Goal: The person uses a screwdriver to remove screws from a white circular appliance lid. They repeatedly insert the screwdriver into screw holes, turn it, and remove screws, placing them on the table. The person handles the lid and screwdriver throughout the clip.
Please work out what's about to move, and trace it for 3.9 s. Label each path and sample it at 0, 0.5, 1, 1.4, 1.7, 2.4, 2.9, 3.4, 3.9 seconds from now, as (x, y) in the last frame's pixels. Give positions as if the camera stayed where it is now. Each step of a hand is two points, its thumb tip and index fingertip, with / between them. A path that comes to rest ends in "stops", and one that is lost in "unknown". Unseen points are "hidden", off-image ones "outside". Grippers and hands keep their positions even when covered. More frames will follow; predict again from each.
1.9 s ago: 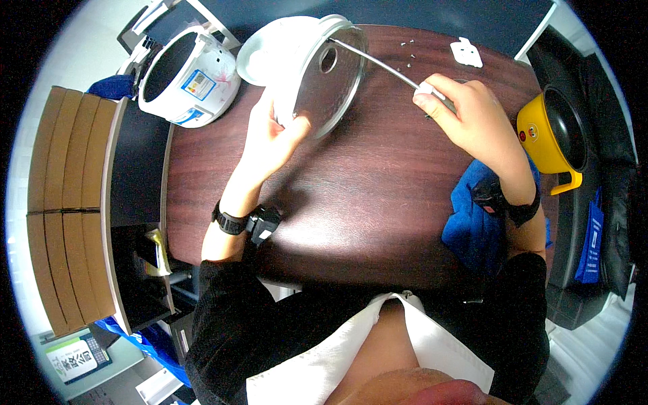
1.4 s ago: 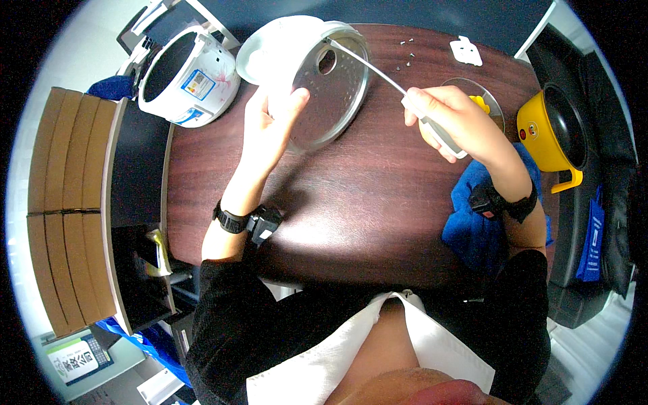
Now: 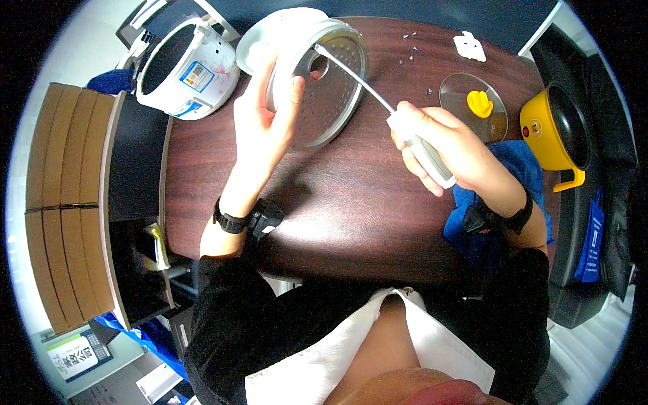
screwdriver with gray and white handle: (392, 111) (398, 83) (394, 100) (401, 75) (394, 93) (396, 72) (393, 98) (394, 87) (388, 103)
right hand: (401, 101)/(401, 148) (407, 102)/(431, 105) (398, 115)/(410, 129) (413, 101)/(427, 77) (400, 102)/(410, 122) (408, 96)/(422, 79) (398, 110)/(409, 130) (400, 103)/(416, 110) (389, 117)/(402, 133)

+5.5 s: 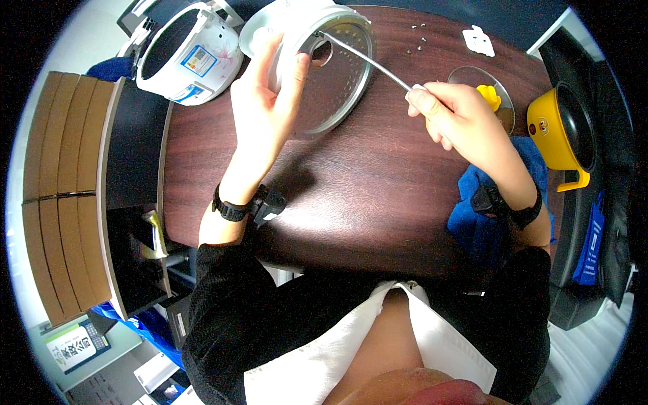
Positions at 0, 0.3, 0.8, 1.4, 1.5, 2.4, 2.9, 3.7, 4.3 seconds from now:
screwdriver with gray and white handle: (403, 84) (399, 94) (410, 66) (400, 95) (399, 94) (402, 91) (412, 66) (396, 96) (402, 93)
right hand: (409, 97)/(416, 113) (405, 101)/(411, 136) (422, 91)/(438, 74) (411, 94)/(410, 137) (409, 97)/(410, 137) (404, 105)/(424, 124) (425, 91)/(444, 75) (405, 101)/(410, 133) (403, 107)/(422, 126)

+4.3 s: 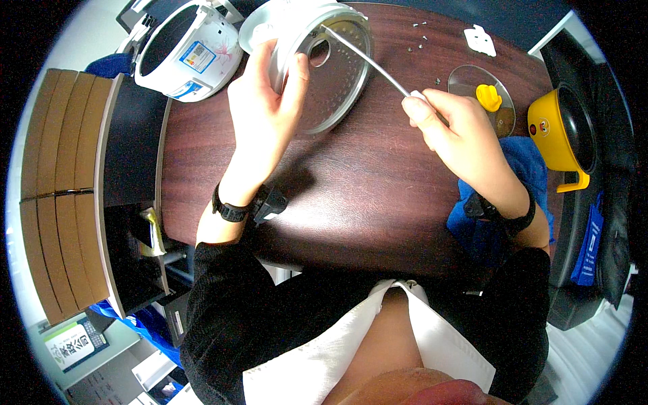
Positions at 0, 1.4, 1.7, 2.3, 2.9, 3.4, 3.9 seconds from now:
screwdriver with gray and white handle: (403, 91) (401, 98) (401, 99) (424, 111) (394, 174) stops
left hand: (304, 56)/(288, 44) (309, 57)/(289, 43) (311, 61)/(288, 45) (296, 49)/(277, 38) (308, 56)/(288, 43) (320, 62)/(297, 43) (312, 58)/(292, 43)
right hand: (404, 104)/(423, 124) (403, 109)/(423, 130) (400, 119)/(423, 125) (421, 126)/(442, 122) (396, 119)/(414, 116) (326, 37)/(339, 38) (358, 45)/(369, 38)

